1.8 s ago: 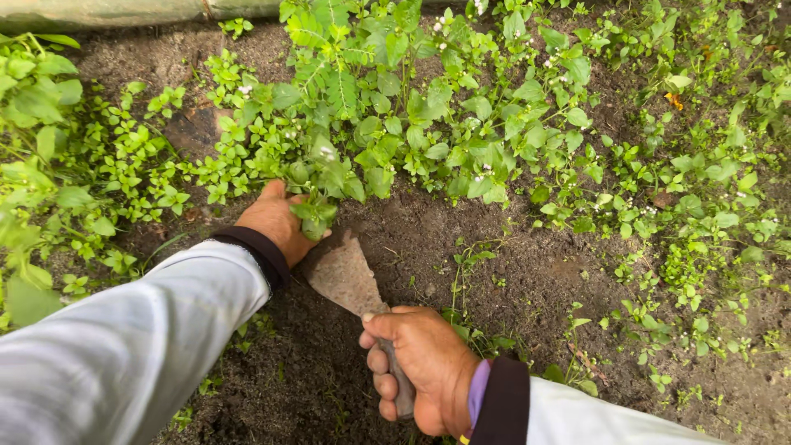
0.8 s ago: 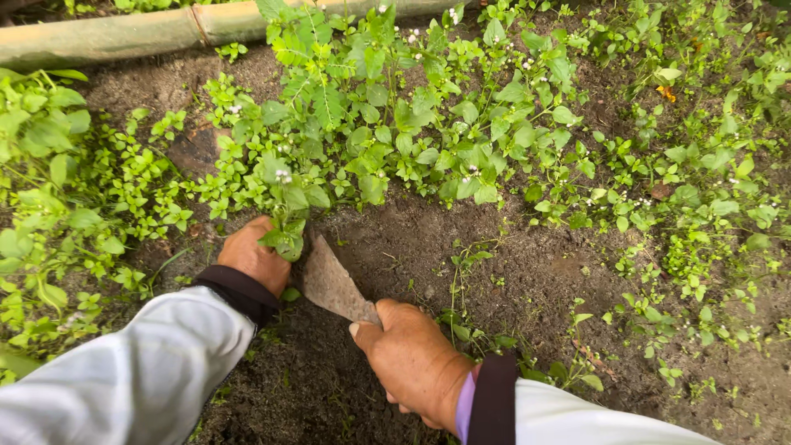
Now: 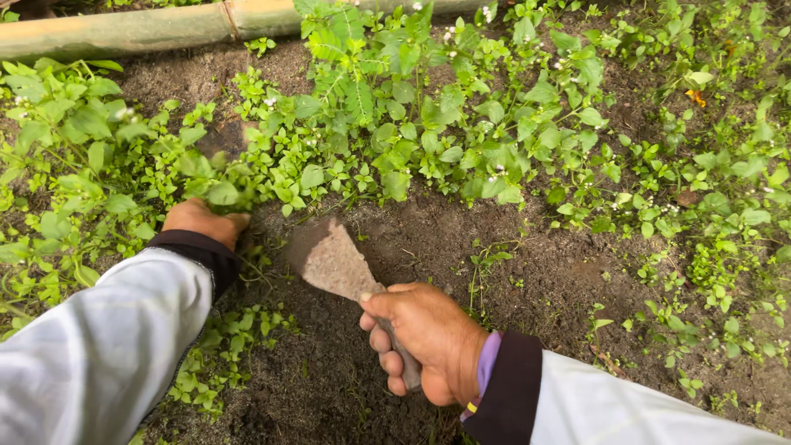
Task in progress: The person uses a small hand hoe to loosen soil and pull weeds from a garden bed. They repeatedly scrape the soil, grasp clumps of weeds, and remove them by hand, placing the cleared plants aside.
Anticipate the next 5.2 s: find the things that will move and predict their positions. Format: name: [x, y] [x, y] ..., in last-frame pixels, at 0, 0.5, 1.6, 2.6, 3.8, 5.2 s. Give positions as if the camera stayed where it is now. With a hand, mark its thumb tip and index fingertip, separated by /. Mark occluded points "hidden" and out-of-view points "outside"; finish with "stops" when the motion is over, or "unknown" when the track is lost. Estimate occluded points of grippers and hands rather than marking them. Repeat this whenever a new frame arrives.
small metal hand hoe: [355, 282] [336, 269] [324, 257] [356, 266] [401, 263] [418, 270]
bunch of leafy green weeds: [213, 179] [294, 178] [225, 180] [266, 177] [345, 168] [351, 158]
left hand: [247, 220]/[222, 224] [305, 222]/[279, 192] [235, 196]/[231, 209] [285, 187]/[286, 212] [338, 209]/[326, 198] [359, 210]/[349, 200]
right hand: [367, 302]/[373, 324] [342, 286]/[346, 311] [354, 314]/[374, 317] [369, 307]/[379, 313] [407, 297]/[419, 316] [418, 302]/[427, 321]

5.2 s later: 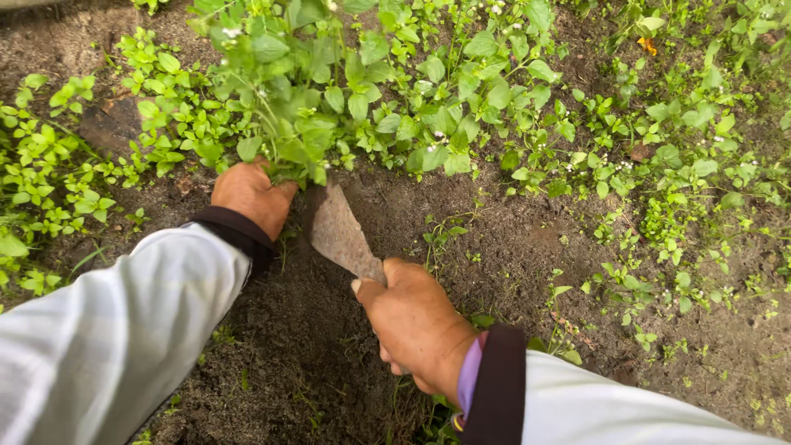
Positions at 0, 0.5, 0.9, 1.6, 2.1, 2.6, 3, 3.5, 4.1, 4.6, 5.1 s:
small metal hand hoe: [353, 248] [337, 234] [319, 218] [309, 215] [295, 209] [273, 200] [264, 211] [252, 236] [213, 213] [216, 213] [246, 202]
bunch of leafy green weeds: [278, 130] [205, 107] [271, 116] [216, 103] [128, 90] [238, 119] [197, 117] [35, 120] [188, 116] [130, 95] [118, 81]
left hand: [293, 188]/[282, 178] [238, 155]/[214, 156] [274, 169]/[246, 146] [243, 157]/[232, 149] [169, 136]/[159, 126] [220, 171]/[210, 149] [192, 176]/[184, 161] [104, 173]/[79, 179] [188, 171]/[145, 151] [161, 150]/[144, 151] [153, 134]/[127, 142]
right hand: [356, 282]/[367, 301] [338, 263]/[347, 284] [319, 239]/[328, 259] [307, 243]/[320, 260] [296, 235]/[307, 251] [275, 222]/[284, 240] [273, 243]/[295, 265] [265, 262]/[278, 279] [219, 232]/[228, 250] [225, 245]/[248, 259] [251, 228]/[264, 246]

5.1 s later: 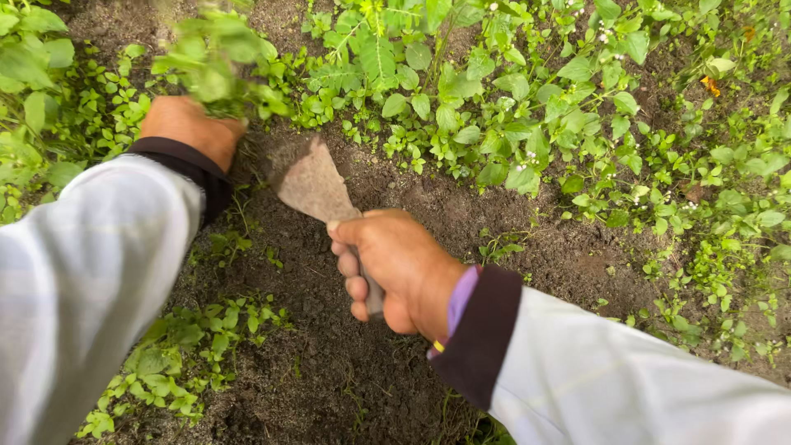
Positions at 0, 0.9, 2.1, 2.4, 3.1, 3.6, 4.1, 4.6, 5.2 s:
small metal hand hoe: [331, 204] [326, 211] [366, 210] [359, 189] [387, 227] [394, 205] [402, 220] [442, 251] [432, 231]
bunch of leafy green weeds: [218, 72] [224, 81] [249, 68] [320, 90] [291, 77] [395, 101] [375, 91] [382, 89] [452, 114]
left hand: [240, 125]/[214, 129] [253, 131]/[246, 130] [271, 117]/[251, 114] [324, 140]/[287, 115] [320, 117]/[301, 134] [372, 145]/[349, 130] [363, 144]/[347, 140] [380, 161]/[350, 150] [395, 167]/[385, 150]
right hand: [332, 229]/[344, 249] [336, 246]/[351, 262] [362, 236]/[369, 254] [359, 209]/[365, 225] [386, 255]/[395, 274] [385, 222]/[392, 239] [400, 251]/[413, 266] [441, 275]/[442, 294] [428, 253]/[435, 271]

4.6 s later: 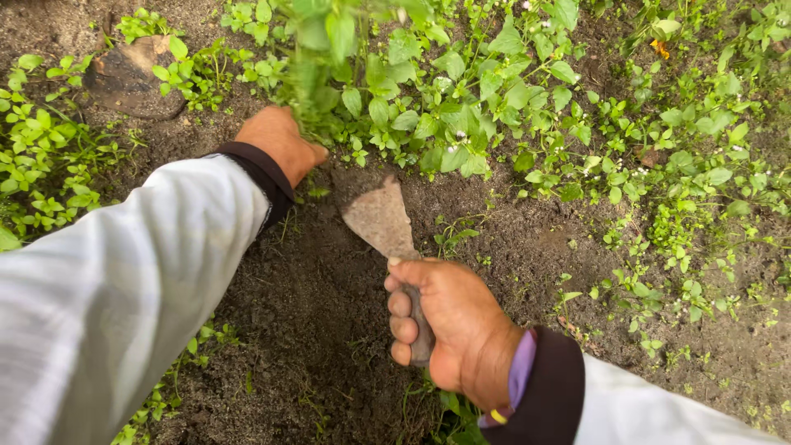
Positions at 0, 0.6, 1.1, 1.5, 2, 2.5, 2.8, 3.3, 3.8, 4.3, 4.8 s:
small metal hand hoe: [392, 240] [380, 220] [391, 262] [447, 349] [394, 268] [410, 228] [442, 220] [454, 228] [459, 246] [485, 202] [457, 202]
bunch of leafy green weeds: [319, 74] [395, 97] [260, 46] [409, 250] [264, 14] [270, 75] [298, 145] [164, 91] [232, 62] [294, 79] [333, 89]
left hand: [325, 152]/[292, 142] [341, 157]/[329, 139] [277, 110]/[255, 131] [319, 270]/[336, 240] [249, 113]/[207, 108] [227, 182]/[206, 151] [267, 216]/[249, 143] [193, 175]/[171, 170] [237, 166]/[210, 160] [311, 154]/[283, 159] [365, 157]/[327, 132]
right hand: [393, 265]/[395, 284] [377, 244]/[386, 262] [393, 290]/[406, 305] [420, 297]/[425, 312] [415, 306]/[418, 303] [481, 257]/[467, 232] [535, 257]/[499, 224] [504, 272]/[478, 232] [501, 288]/[468, 251] [534, 212]/[521, 211] [485, 214]/[480, 212]

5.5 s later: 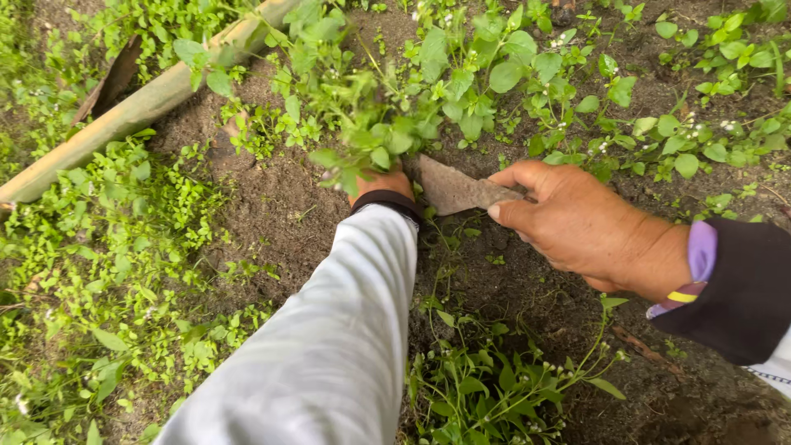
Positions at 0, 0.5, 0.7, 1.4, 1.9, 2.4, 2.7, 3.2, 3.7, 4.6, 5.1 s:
small metal hand hoe: [472, 193] [497, 198] [471, 192] [459, 179] [490, 198] [499, 184] [496, 184] [471, 191] [472, 174] [454, 213] [462, 206]
bunch of leafy green weeds: [368, 130] [305, 129] [315, 121] [388, 100] [334, 121] [404, 90] [422, 91] [362, 109] [282, 175] [248, 141] [259, 153]
left hand: [392, 154]/[381, 155] [342, 176]/[341, 192] [356, 175]/[347, 178] [402, 154]/[378, 157] [368, 172]/[362, 179] [432, 151]/[388, 152] [432, 147]/[395, 143] [395, 165]/[397, 175] [335, 199]/[359, 193] [314, 168]/[335, 168] [322, 182]/[340, 185]
right hand: [490, 209]/[487, 196] [534, 207]/[526, 209] [516, 201]/[509, 198] [476, 185]/[475, 186] [538, 209]/[527, 204] [533, 190]/[537, 187] [529, 191]/[524, 190] [487, 211]/[487, 190] [519, 220]/[496, 171] [507, 249]/[471, 202] [530, 246]/[501, 200]

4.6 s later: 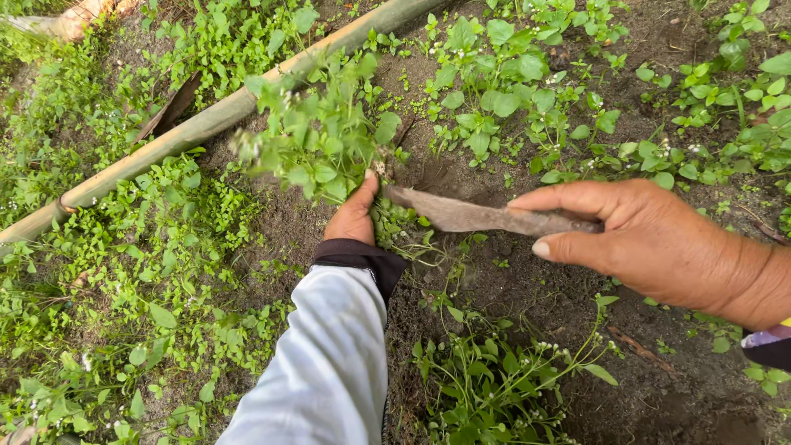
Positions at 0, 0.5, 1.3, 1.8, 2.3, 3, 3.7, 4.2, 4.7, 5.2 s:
small metal hand hoe: [492, 218] [499, 215] [582, 205] [591, 198] [586, 189] [573, 193] [555, 170] [600, 197] [595, 170] [594, 179]
bunch of leafy green weeds: [328, 142] [334, 152] [393, 164] [518, 316] [534, 308] stops
broad-leaved weed with white flowers: [488, 96] [488, 96] [488, 96] [488, 96] [488, 96] [488, 96] [558, 87] [553, 104] [585, 78] [551, 87]
left hand: [366, 176]/[383, 179] [371, 189]/[385, 194] [416, 213]/[404, 225] [457, 322]/[435, 282] [517, 173]/[494, 162] [450, 145]/[448, 153] [494, 144]/[484, 138] [478, 152]/[475, 151] [541, 129]/[515, 127] [501, 140]/[499, 140]
right hand: [538, 252]/[508, 210] [559, 255]/[534, 213] [632, 222]/[616, 225] [629, 210]/[621, 211] [617, 201]/[619, 206] [614, 212]/[595, 205] [573, 181]/[569, 181] [637, 217]/[630, 215] [623, 186]/[632, 190] [617, 194]/[616, 200]

